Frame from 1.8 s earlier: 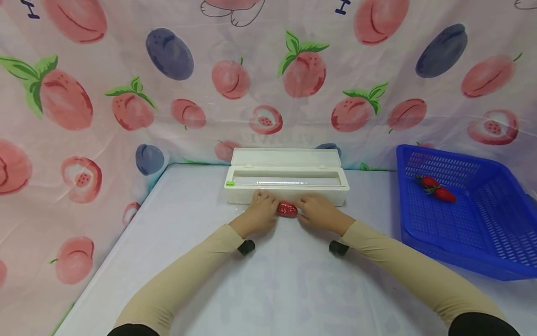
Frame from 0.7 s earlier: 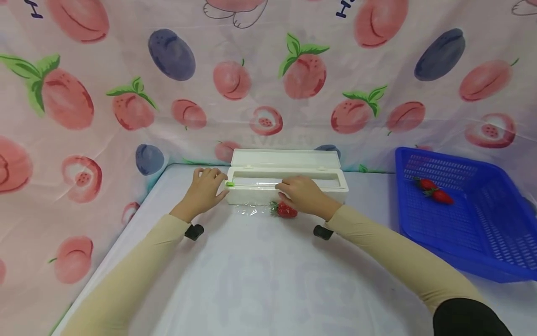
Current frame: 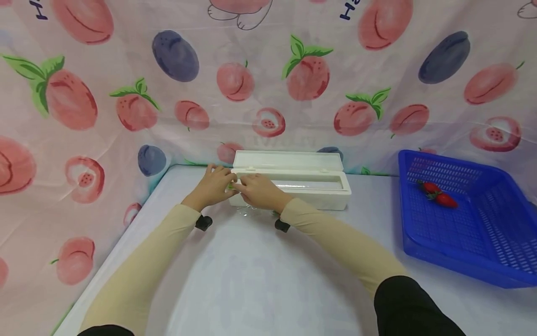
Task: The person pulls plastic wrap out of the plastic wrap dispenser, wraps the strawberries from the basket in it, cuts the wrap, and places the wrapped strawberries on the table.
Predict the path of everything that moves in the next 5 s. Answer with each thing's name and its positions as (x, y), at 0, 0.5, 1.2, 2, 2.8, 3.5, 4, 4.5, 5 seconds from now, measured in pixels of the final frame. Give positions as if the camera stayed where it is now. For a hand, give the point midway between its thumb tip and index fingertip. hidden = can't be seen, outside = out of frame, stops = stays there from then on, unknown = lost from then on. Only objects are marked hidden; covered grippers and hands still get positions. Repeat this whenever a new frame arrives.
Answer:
right hand: (238, 189) (239, 190) (240, 189) (254, 186) (283, 188) (309, 187) (330, 188) (342, 188) (342, 187)

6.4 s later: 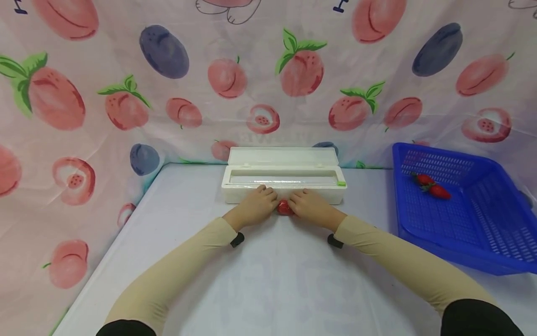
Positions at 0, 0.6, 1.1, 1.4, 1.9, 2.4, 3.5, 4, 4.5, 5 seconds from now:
red strawberry: (284, 208) (284, 209) (284, 220) (284, 229) (289, 240) (289, 243) (289, 240) (289, 236) stops
clear plastic wrap sheet: (284, 201) (285, 201) (285, 211) (286, 217) (282, 232) (281, 236) (290, 230) stops
left hand: (277, 205) (276, 208) (274, 218) (273, 225) (252, 226) (251, 211) (283, 239) (284, 235) stops
right hand: (292, 206) (291, 209) (292, 221) (294, 227) (298, 241) (296, 244) (295, 240) (294, 233) stops

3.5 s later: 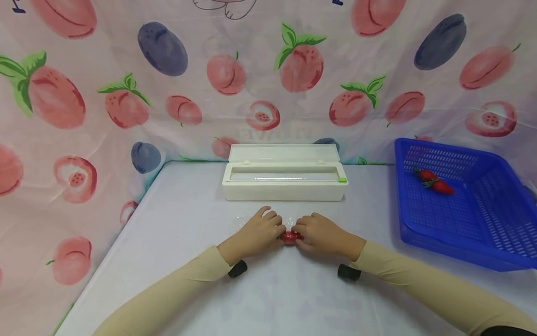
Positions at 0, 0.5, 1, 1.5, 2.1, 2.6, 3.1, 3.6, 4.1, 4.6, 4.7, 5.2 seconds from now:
red strawberry: (289, 237) (289, 233) (288, 231) (288, 230) (287, 225) (286, 225) (284, 222) stops
left hand: (283, 236) (284, 232) (283, 232) (285, 230) (285, 224) (281, 226) (280, 222) (280, 225) (280, 222) (280, 217) (280, 218) (276, 222)
right hand: (296, 237) (295, 230) (293, 229) (293, 231) (291, 226) (290, 225) (290, 219) (291, 223) (291, 224) (291, 220) (292, 220) (297, 222)

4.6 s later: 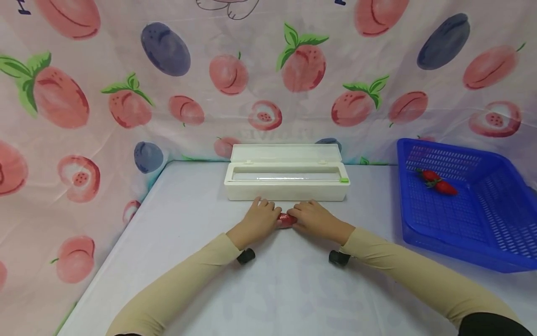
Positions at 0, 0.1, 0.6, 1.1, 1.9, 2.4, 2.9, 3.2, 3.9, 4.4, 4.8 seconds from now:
left hand: (281, 218) (282, 218) (278, 222) (276, 219) (278, 218) (273, 220) (271, 225) (275, 223) (275, 214) (282, 221) (281, 219)

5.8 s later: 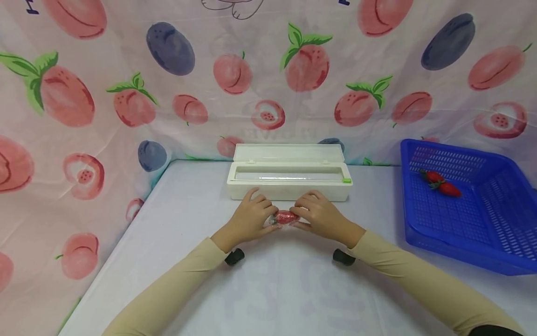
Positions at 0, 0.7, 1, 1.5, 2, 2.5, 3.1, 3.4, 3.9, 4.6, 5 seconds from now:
red strawberry: (285, 217) (287, 216) (287, 215) (282, 210) (254, 203) (210, 196) (180, 208) (178, 213) (178, 213) (182, 206) (184, 205)
clear plastic wrap sheet: (285, 218) (287, 216) (287, 215) (282, 210) (254, 203) (210, 196) (180, 208) (178, 213) (178, 213) (182, 206) (184, 205)
left hand: (281, 219) (281, 216) (281, 213) (277, 210) (250, 203) (209, 198) (177, 210) (173, 216) (176, 215) (178, 207) (181, 203)
right hand: (292, 219) (290, 216) (290, 216) (285, 211) (261, 203) (219, 196) (192, 204) (188, 206) (190, 212) (193, 209) (194, 205)

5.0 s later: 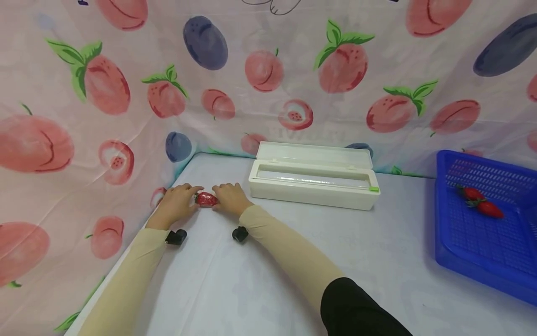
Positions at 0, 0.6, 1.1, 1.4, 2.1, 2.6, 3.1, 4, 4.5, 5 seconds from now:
left hand: (203, 197) (222, 184) (267, 182) (283, 185) (281, 186) (284, 181) (287, 175) (282, 174) (278, 171) (277, 165)
right hand: (215, 200) (225, 186) (288, 176) (329, 182) (353, 195) (349, 192) (352, 180) (355, 181) (357, 179) (359, 173)

